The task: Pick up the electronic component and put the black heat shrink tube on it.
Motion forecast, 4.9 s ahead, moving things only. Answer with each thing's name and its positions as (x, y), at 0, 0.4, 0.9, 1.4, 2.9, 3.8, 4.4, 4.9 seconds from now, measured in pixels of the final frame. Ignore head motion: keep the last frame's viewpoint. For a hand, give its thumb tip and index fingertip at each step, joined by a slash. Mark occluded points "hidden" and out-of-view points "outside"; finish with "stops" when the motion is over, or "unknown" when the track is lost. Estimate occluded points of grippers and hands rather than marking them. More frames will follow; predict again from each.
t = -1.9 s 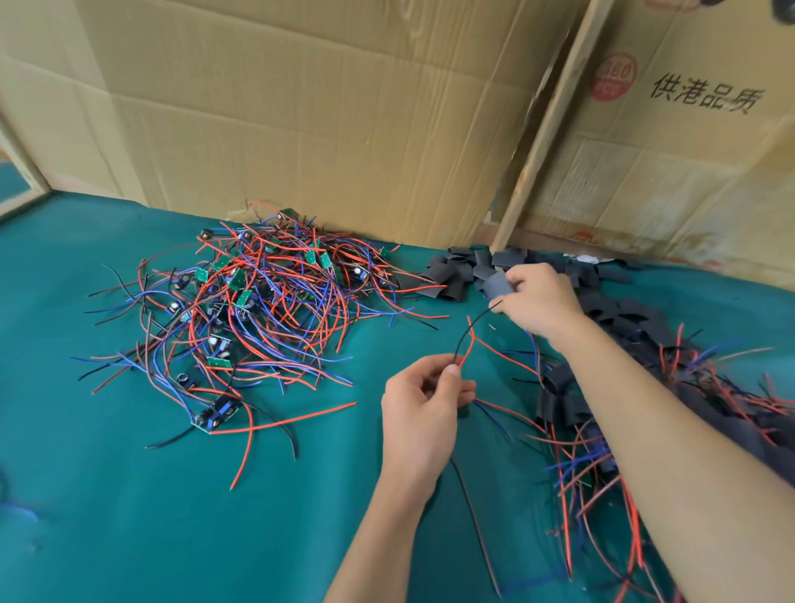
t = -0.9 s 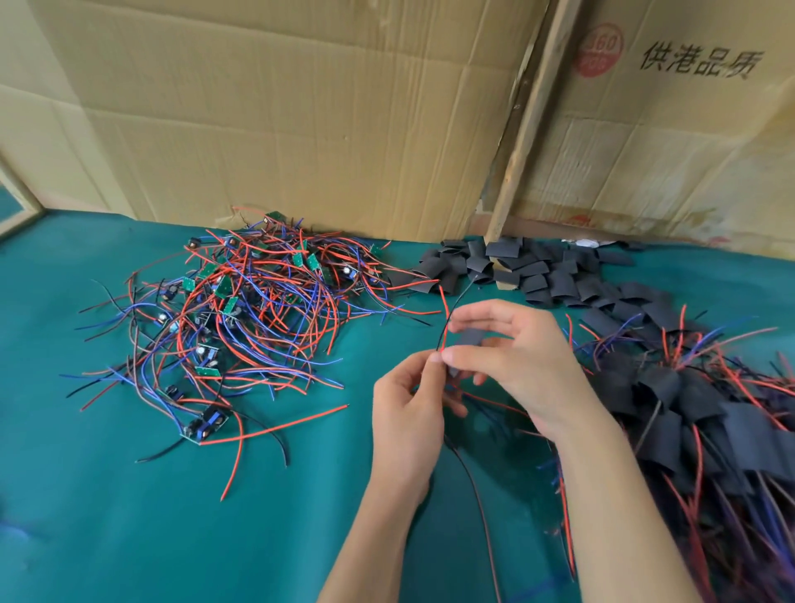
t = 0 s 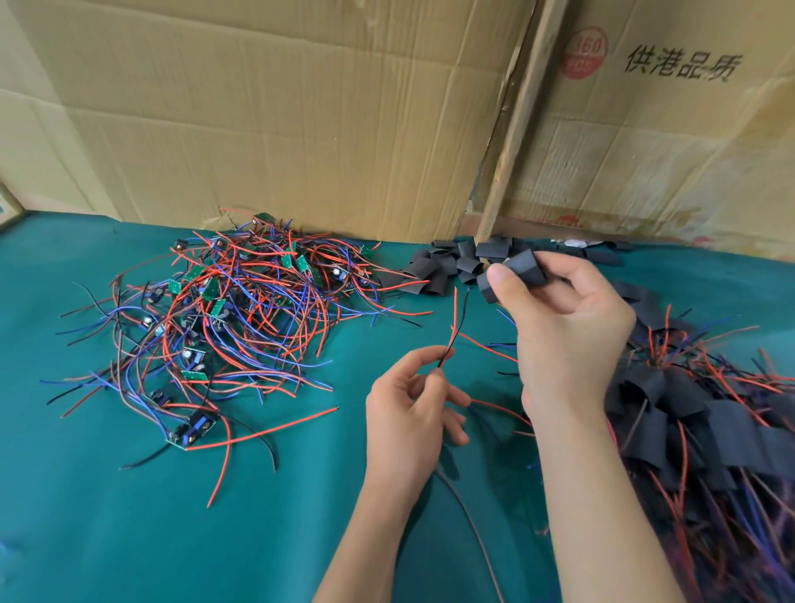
small circuit board with wires: (437, 388) (442, 387) (438, 389) (435, 389) (446, 367) (463, 373) hidden hidden
black heat shrink tube: (512, 275) (509, 284) (501, 288) (484, 310) (462, 348) (466, 363) hidden hidden
left hand: (432, 376)/(455, 357) (440, 380)/(466, 361) (437, 388)/(467, 365) (435, 380)/(462, 363) (457, 381)/(443, 349) (466, 387)/(442, 372) (427, 380)/(431, 362) (425, 378)/(429, 372)
right hand: (500, 269)/(525, 260) (500, 278)/(521, 276) (493, 281)/(510, 274) (472, 306)/(493, 286) (449, 340)/(462, 334) (435, 360)/(449, 361) (415, 301)/(410, 297) (343, 299)/(336, 300)

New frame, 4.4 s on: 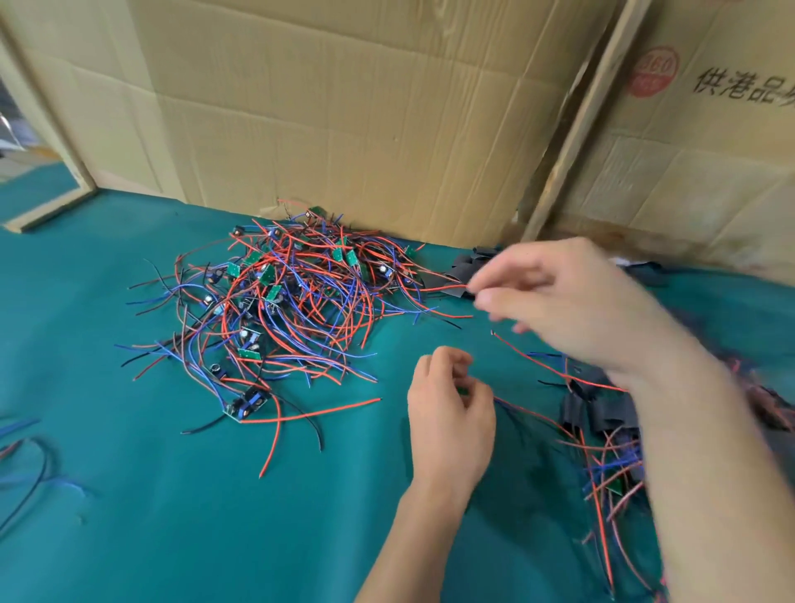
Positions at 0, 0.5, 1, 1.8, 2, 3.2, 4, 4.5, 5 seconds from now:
small circuit board with wires: hidden hidden (448, 318) (474, 386) (476, 388) (487, 394) (486, 402) (485, 400) (516, 349)
black heat shrink tube: hidden hidden hidden hidden (538, 276) (562, 294) (569, 305) (518, 322) (579, 283)
left hand: (471, 381)/(476, 364) (469, 378)/(474, 372) (427, 317)/(451, 326) (470, 325)/(489, 324) (472, 326)/(495, 321) (517, 355)/(507, 336) (493, 347)/(514, 345) (493, 342)/(493, 334) (512, 361)/(510, 346)
right hand: (477, 302)/(471, 297) (392, 295)/(384, 296) (500, 386)/(482, 380) (533, 303)/(537, 291) (536, 288)/(540, 278) (548, 296)/(564, 282) (581, 294)/(572, 308) (511, 321)/(526, 312) (573, 282)/(595, 280)

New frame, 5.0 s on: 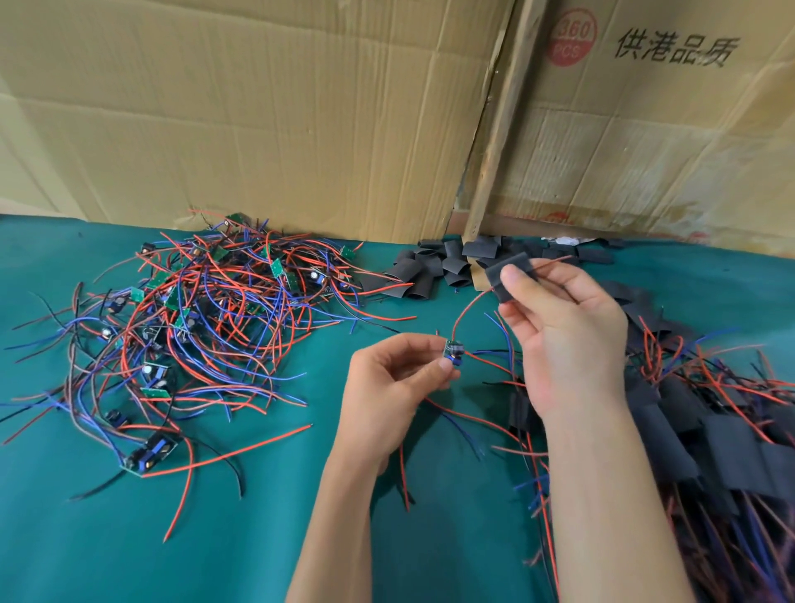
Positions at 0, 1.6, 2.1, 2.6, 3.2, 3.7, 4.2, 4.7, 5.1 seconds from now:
small circuit board with wires: (277, 267) (277, 267) (274, 267) (339, 222) (402, 352) (399, 378) (401, 384) (406, 390) (408, 398)
black heat shrink tube: hidden hidden hidden hidden (407, 289) (422, 286) (428, 319) (400, 336) (495, 273)
left hand: (450, 366)/(447, 351) (420, 341)/(422, 354) (394, 354)/(385, 373) (394, 355)/(403, 356) (388, 334)/(411, 344) (386, 352)/(400, 333) (391, 342)/(392, 328) (391, 346)/(398, 340) (398, 346)/(403, 343)

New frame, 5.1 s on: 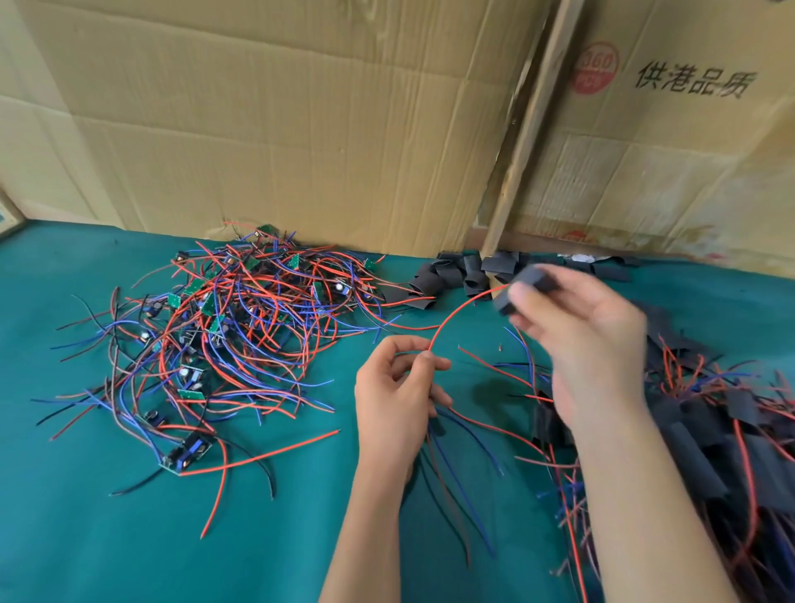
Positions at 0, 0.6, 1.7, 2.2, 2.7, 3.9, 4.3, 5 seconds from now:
small circuit board with wires: (431, 408) (434, 404) (453, 360) (466, 343) hidden hidden hidden hidden
black heat shrink tube: (522, 288) (468, 319) (471, 330) (477, 333) hidden hidden hidden hidden
small circuit board with wires: hidden hidden hidden hidden hidden (411, 379) (415, 389) (429, 392)
black heat shrink tube: hidden hidden hidden hidden hidden (424, 287) (424, 280) (433, 341)
left hand: (423, 357)/(428, 353) (434, 352)/(436, 352) (447, 367)/(452, 356) (447, 350)/(436, 359) (421, 359)/(424, 353) (405, 336)/(437, 345) (398, 338)/(431, 339) (426, 353)/(442, 325)
right hand: (512, 293)/(530, 270) (464, 316)/(480, 308) (472, 329)/(471, 311) (473, 334)/(463, 313) (599, 266)/(588, 276) (415, 379)/(421, 377) (406, 308)/(424, 286) (428, 354)/(423, 334)

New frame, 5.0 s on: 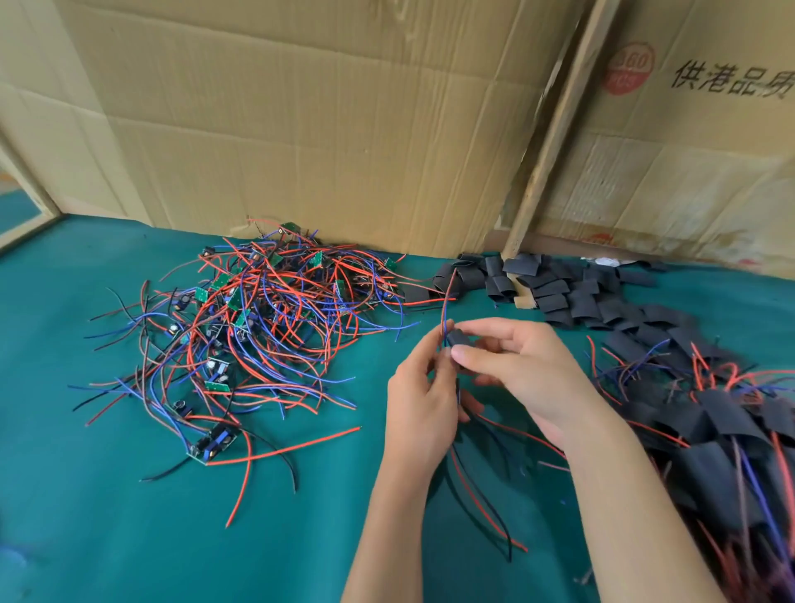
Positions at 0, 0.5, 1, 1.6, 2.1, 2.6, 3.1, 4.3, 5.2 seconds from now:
small circuit board with wires: (451, 392) (460, 394) (469, 395) (476, 393) (458, 386) (479, 352) (470, 346) hidden hidden
black heat shrink tube: (458, 341) (544, 305) (551, 290) (554, 286) (477, 356) (501, 331) (484, 334) hidden hidden
left hand: (448, 353)/(465, 325) (462, 357)/(487, 345) (476, 366)/(507, 360) (475, 370)/(507, 366) (471, 369)/(493, 347) (474, 369)/(478, 360) (467, 359)/(468, 354) (439, 353)/(445, 352) (375, 338)/(400, 329)
right hand: (451, 354)/(447, 333) (543, 301)/(546, 305) (553, 290)/(541, 296) (560, 284)/(556, 291) (474, 354)/(475, 341) (497, 327)/(501, 318) (481, 334)/(483, 326) (717, 332)/(743, 326) (456, 334)/(455, 345)

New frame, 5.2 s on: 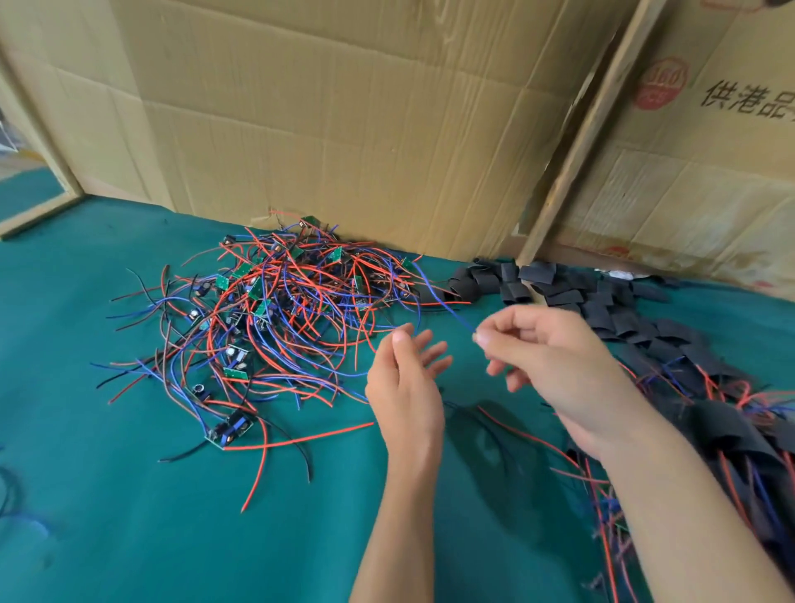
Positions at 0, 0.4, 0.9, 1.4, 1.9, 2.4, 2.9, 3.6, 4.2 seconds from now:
small circuit board with wires: hidden hidden hidden (407, 301) (435, 338) (431, 334) (525, 318) (461, 394) (468, 397)
black heat shrink tube: hidden hidden hidden hidden (520, 348) (520, 348) (520, 348) (515, 350) (502, 347)
left hand: (393, 336)/(418, 328) (428, 337)/(443, 331) (421, 353)/(421, 326) (431, 336)/(449, 334) (432, 343)/(427, 337) (436, 348)/(436, 337) (412, 341)/(402, 317) (466, 348)/(479, 343) (469, 346)/(474, 336)
right hand: (477, 337)/(476, 347) (468, 410)/(472, 421) (438, 309)/(436, 297) (471, 335)/(466, 339) (477, 415)/(475, 416) (442, 340)/(433, 323) (522, 302)/(521, 300) (497, 347)/(490, 328) (505, 358)/(513, 334)

